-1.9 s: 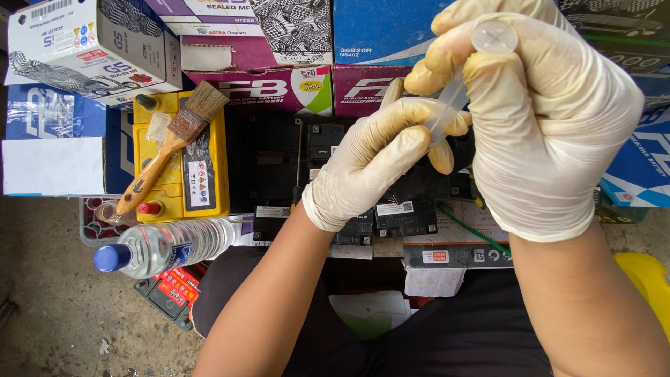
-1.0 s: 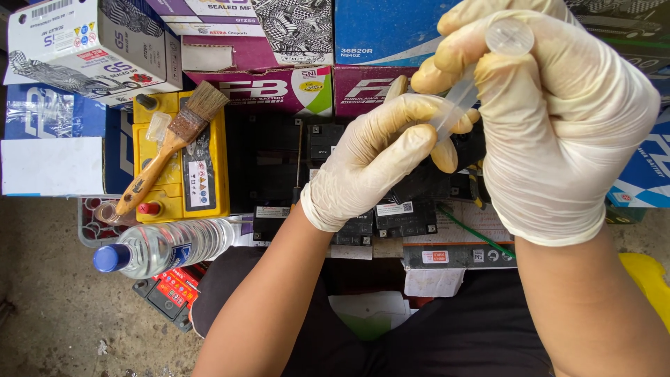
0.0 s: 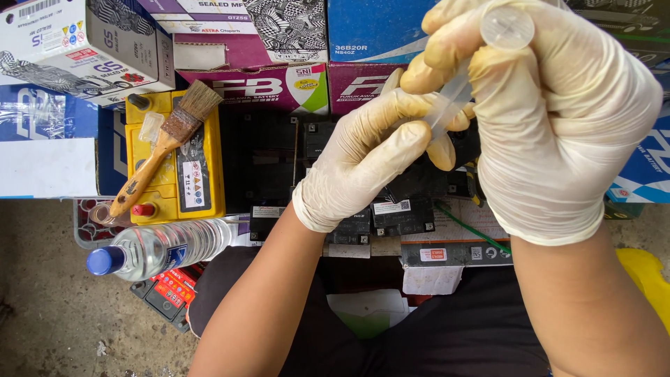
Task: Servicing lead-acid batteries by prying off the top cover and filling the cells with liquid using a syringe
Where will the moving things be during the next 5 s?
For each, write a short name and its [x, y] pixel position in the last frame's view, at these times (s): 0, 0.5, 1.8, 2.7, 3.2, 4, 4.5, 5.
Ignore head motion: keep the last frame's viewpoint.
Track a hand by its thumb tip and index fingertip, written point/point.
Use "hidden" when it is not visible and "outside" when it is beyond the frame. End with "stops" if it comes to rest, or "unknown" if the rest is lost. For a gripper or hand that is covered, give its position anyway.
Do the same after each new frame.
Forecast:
clear plastic syringe: [459, 90] [465, 86] [532, 315] [647, 361] [625, 344] [616, 334] [615, 333] [619, 341]
left hand: [422, 131]/[460, 125] [422, 129]/[466, 97] [487, 250]/[547, 238] [593, 371]/[600, 357] [589, 353]/[589, 321] [586, 344]/[582, 317] [589, 343]/[584, 318] [596, 338]/[588, 316]
right hand: [498, 60]/[456, 58] [524, 31]/[470, 20] [538, 282]/[520, 250] [586, 371]/[656, 358] [581, 353]/[628, 341] [576, 345]/[622, 330] [565, 344]/[612, 326] [574, 346]/[620, 335]

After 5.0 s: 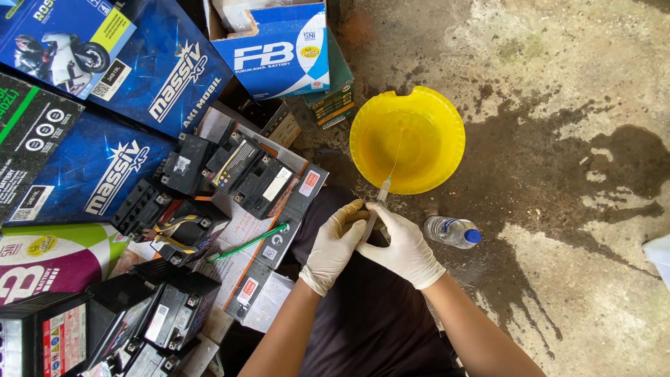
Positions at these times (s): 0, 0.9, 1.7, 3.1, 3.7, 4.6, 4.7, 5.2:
clear plastic syringe: [379, 201] [378, 202] [375, 200] [376, 199] [377, 197] [375, 198] [375, 198] [328, 222]
left hand: [366, 218]/[361, 201] [374, 232]/[366, 195] [376, 231]/[369, 195] [375, 227]/[369, 204] [367, 220]/[367, 199] [371, 219]/[369, 204] [373, 220]/[370, 205] [330, 238]/[341, 220]
right hand: [357, 244]/[365, 204] [367, 230]/[370, 200] [362, 233]/[359, 209] [361, 226]/[360, 209] [366, 226]/[363, 208] [362, 222]/[361, 209] [363, 221]/[362, 209] [336, 267]/[329, 251]

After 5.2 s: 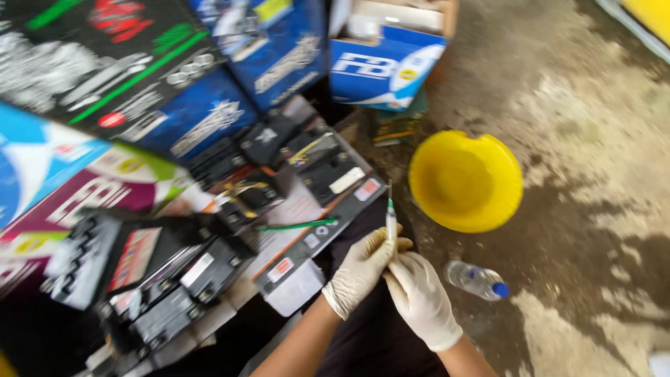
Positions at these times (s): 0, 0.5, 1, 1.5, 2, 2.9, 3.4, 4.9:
clear plastic syringe: [392, 228] [185, 328] [111, 330] [127, 309] [124, 315] [117, 327] stops
black battery with six open cells: [110, 258] [110, 258] [110, 258] [117, 237] [127, 238] [227, 278] [439, 255] [481, 166]
left hand: [391, 243]/[400, 231] [178, 340]/[181, 314] [120, 343]/[77, 332] [133, 319]/[97, 304] [121, 308]/[37, 287] [203, 351]/[155, 265] [428, 310]/[402, 222] [444, 257]/[442, 217]
right hand: [389, 272]/[388, 254] [273, 340]/[265, 300] [183, 293]/[161, 239] [142, 270]/[86, 187] [133, 272]/[94, 216] [233, 304]/[221, 230] [402, 277]/[424, 210] [461, 180]/[491, 150]

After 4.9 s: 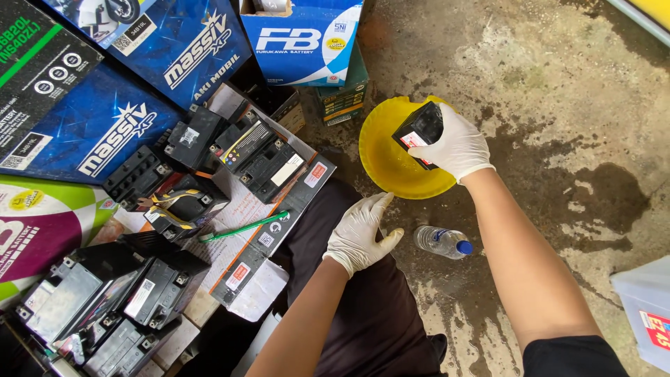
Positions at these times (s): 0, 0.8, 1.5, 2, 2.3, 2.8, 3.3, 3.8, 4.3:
black battery with six open cells: [423, 134] [436, 141] [433, 136] [421, 108] [420, 108] [431, 111] [446, 128] [454, 138] [450, 118]
left hand: [400, 234]/[392, 194] [401, 246]/[391, 196] [409, 238]/[404, 189] [443, 171]/[390, 101] [443, 162]/[394, 96] [453, 140]/[414, 90] [464, 170]/[424, 98] [460, 179]/[430, 104] [459, 157]/[431, 102]
right hand: [405, 152]/[431, 115] [418, 165]/[450, 103] [413, 157]/[449, 98] [407, 133]/[433, 89] [404, 133]/[436, 86] [630, 38]/[574, 27] [500, 72]/[443, 78] [500, 92]/[444, 99] [503, 76]/[465, 76]

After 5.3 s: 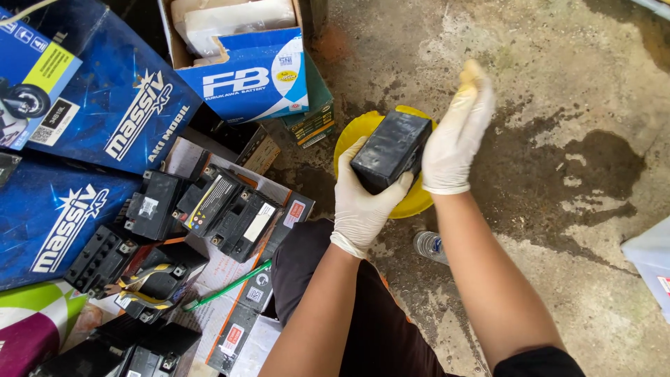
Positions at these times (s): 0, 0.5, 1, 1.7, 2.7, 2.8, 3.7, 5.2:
black battery with six open cells: [392, 151] [400, 153] [423, 192] [420, 155] [420, 144] [421, 149] [406, 156] [407, 152]
left hand: [407, 177]/[368, 142] [415, 180]/[374, 142] [428, 219]/[423, 159] [370, 163]/[332, 132] [364, 161]/[350, 141] [380, 165]/[347, 149] [416, 183]/[388, 156] [333, 161]/[356, 157]
right hand: [466, 91]/[470, 67] [486, 101]/[487, 78] [425, 192]/[402, 142] [404, 182]/[439, 142] [384, 148]/[428, 123] [394, 138]/[424, 130] [465, 157]/[429, 133] [395, 161]/[422, 136]

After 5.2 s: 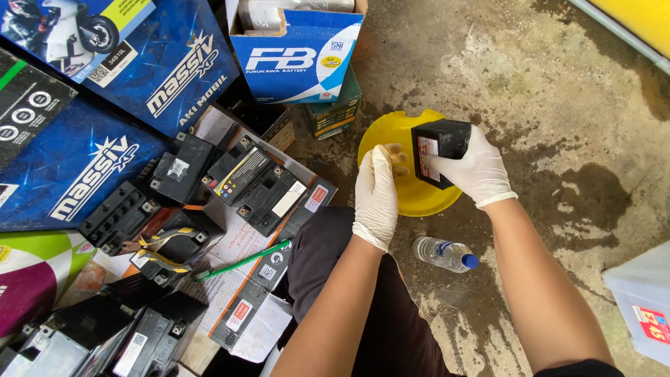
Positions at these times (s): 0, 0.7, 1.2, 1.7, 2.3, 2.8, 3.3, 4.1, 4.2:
black battery with six open cells: [442, 151] [462, 150] [462, 163] [438, 169] [439, 171] [459, 141] [483, 137] [445, 166] [444, 167]
left hand: [379, 147]/[398, 147] [377, 148]/[397, 148] [437, 171]/[393, 146] [448, 172]/[409, 160] [421, 153]/[406, 173] [371, 150]/[389, 146] [411, 152]/[398, 156] [407, 150]/[438, 156] [399, 157]/[434, 152]
right hand: [431, 157]/[457, 138] [435, 160]/[477, 151] [474, 159]/[461, 155] [480, 176]/[469, 157] [426, 179]/[452, 152] [434, 150]/[476, 148] [453, 130]/[487, 129] [466, 188]/[501, 162] [567, 239]/[594, 195]

